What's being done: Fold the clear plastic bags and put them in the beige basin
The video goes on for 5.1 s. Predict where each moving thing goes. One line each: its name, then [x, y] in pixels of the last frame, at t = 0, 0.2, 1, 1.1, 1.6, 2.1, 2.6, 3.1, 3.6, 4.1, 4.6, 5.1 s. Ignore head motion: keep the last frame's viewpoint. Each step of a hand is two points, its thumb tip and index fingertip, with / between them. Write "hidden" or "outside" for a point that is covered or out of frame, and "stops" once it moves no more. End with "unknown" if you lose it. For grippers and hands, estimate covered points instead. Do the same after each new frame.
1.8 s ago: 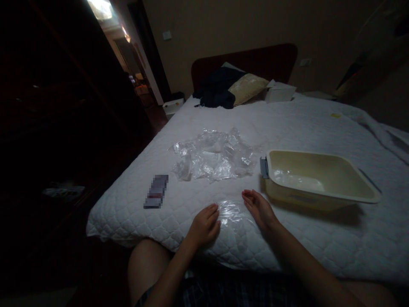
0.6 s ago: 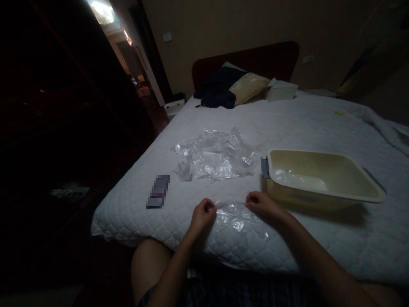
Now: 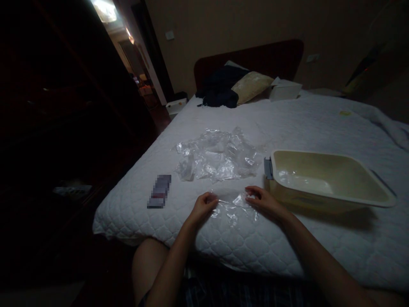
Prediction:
clear plastic bag: [233, 211] [234, 211] [234, 217] [233, 218] [233, 218] [241, 216] [233, 218] [233, 218] [240, 216] [242, 223] [226, 208] [225, 207]
left hand: [219, 201]/[217, 199] [218, 200]/[216, 199] [213, 222]/[220, 217] [213, 224]/[220, 218] [205, 227]/[214, 213] [224, 233]/[225, 214] [224, 236]/[223, 215] [215, 225]/[218, 212] [233, 208]/[230, 204] [234, 215]/[234, 213] [225, 203]/[220, 203] [224, 203]/[218, 202]
right hand: [247, 199]/[245, 190] [247, 198]/[246, 192] [258, 218]/[251, 214] [259, 223]/[251, 218] [261, 229]/[252, 224] [233, 211]/[227, 200] [255, 202]/[249, 199] [263, 205]/[258, 201] [267, 205]/[265, 200] [261, 209]/[260, 207] [243, 204]/[244, 200] [231, 202]/[235, 196]

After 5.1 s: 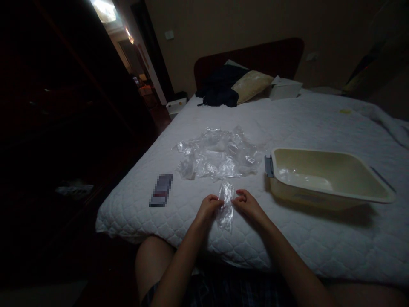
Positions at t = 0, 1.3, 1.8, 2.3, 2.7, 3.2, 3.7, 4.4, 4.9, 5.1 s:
clear plastic bag: [226, 205] [230, 207] [232, 206] [233, 206] [236, 213] [233, 210] [234, 213] [243, 213] [305, 164] [327, 155]
left hand: [225, 200]/[219, 200] [227, 205]/[225, 196] [227, 204]/[224, 196] [229, 206]/[227, 195] [226, 202]/[227, 195] [229, 208]/[226, 206] [230, 207]/[227, 206] [228, 207]/[228, 207] [226, 205]/[227, 207] [226, 205]/[226, 207]
right hand: [232, 199]/[236, 193] [237, 202]/[235, 198] [240, 203]/[238, 194] [242, 204]/[239, 201] [245, 201]/[243, 201] [240, 202]/[239, 199] [241, 205]/[240, 204] [250, 203]/[248, 201] [313, 155]/[307, 154] [326, 146]/[323, 147]

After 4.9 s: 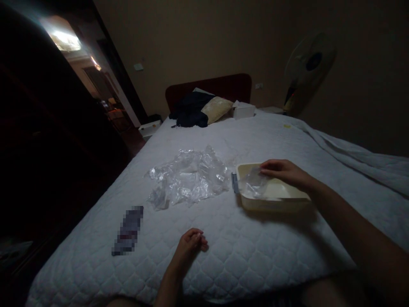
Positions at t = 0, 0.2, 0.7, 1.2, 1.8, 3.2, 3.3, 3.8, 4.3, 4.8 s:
clear plastic bag: [254, 182] [270, 171] [253, 183] [251, 188] [249, 191] [250, 187] stops
clear plastic bag: hidden hidden hidden hidden hidden hidden [190, 195] [191, 196] [196, 206] [202, 213]
left hand: [200, 233]/[202, 234] [200, 233]/[202, 235] [199, 233]/[201, 235] [199, 234]/[201, 236] [199, 234]/[201, 236] [195, 234]/[198, 236] [194, 235]/[197, 237] [192, 234]/[194, 236] [177, 212]/[182, 211] [196, 228]/[192, 210]
right hand: [261, 172]/[258, 171] [269, 162]/[269, 162] [252, 175]/[252, 176] [247, 182]/[248, 180] [245, 185]/[243, 183] [203, 192]/[198, 190] [197, 196]/[192, 194] [194, 201]/[192, 203] [207, 206]/[206, 206] [209, 209]/[206, 206]

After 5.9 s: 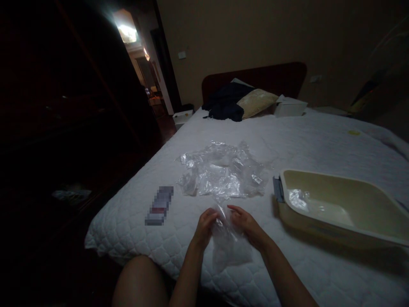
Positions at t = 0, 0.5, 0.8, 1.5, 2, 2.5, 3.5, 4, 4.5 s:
clear plastic bag: [229, 237] [231, 229] [230, 228] [226, 229] [227, 250] [228, 252] [228, 254] [231, 255] [245, 255]
left hand: [218, 214]/[217, 215] [220, 219]/[217, 213] [215, 215]/[211, 208] [204, 225]/[202, 230] [201, 210]/[215, 216] [216, 216]/[217, 218] [212, 212]/[214, 207] [215, 216]/[221, 214] [227, 220]/[226, 207]
right hand: [234, 216]/[230, 210] [245, 207]/[245, 208] [247, 208]/[248, 205] [254, 207]/[250, 202] [247, 216]/[247, 205] [249, 212]/[244, 205] [244, 213]/[238, 209] [244, 216]/[239, 215] [263, 218]/[256, 209]

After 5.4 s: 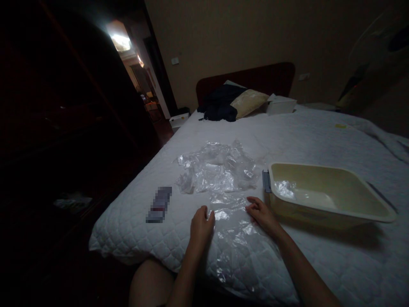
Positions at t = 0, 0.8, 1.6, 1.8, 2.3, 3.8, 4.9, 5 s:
left hand: [213, 213]/[211, 213] [196, 224]/[196, 225] [196, 227]/[196, 218] [202, 225]/[205, 214] [205, 225]/[209, 224] [212, 221]/[209, 220] stops
right hand: [247, 207]/[247, 200] [220, 239]/[215, 236] [206, 238]/[203, 240] [208, 229]/[208, 231] [216, 222]/[218, 224] [224, 217]/[224, 214] [229, 210]/[227, 210] [231, 209]/[230, 209]

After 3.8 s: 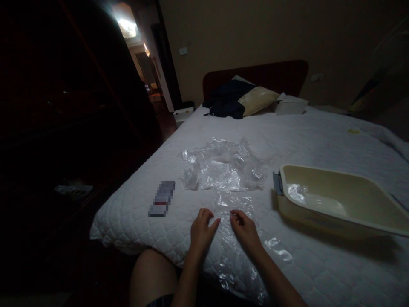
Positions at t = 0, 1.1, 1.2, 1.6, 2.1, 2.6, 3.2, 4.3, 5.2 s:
left hand: [218, 219]/[214, 218] [218, 220]/[215, 218] [217, 219]/[215, 218] [216, 219]/[215, 217] [279, 264]/[277, 259] [301, 266]/[297, 262] [261, 229]/[262, 235] [252, 230]/[253, 234] [250, 230]/[250, 230]
right hand: [231, 217]/[230, 214] [236, 210]/[233, 210] [239, 210]/[237, 210] [275, 216]/[271, 215] [294, 238]/[289, 233] [316, 241]/[307, 236] [308, 239]/[299, 235] [274, 236]/[270, 234] [275, 238]/[273, 236]

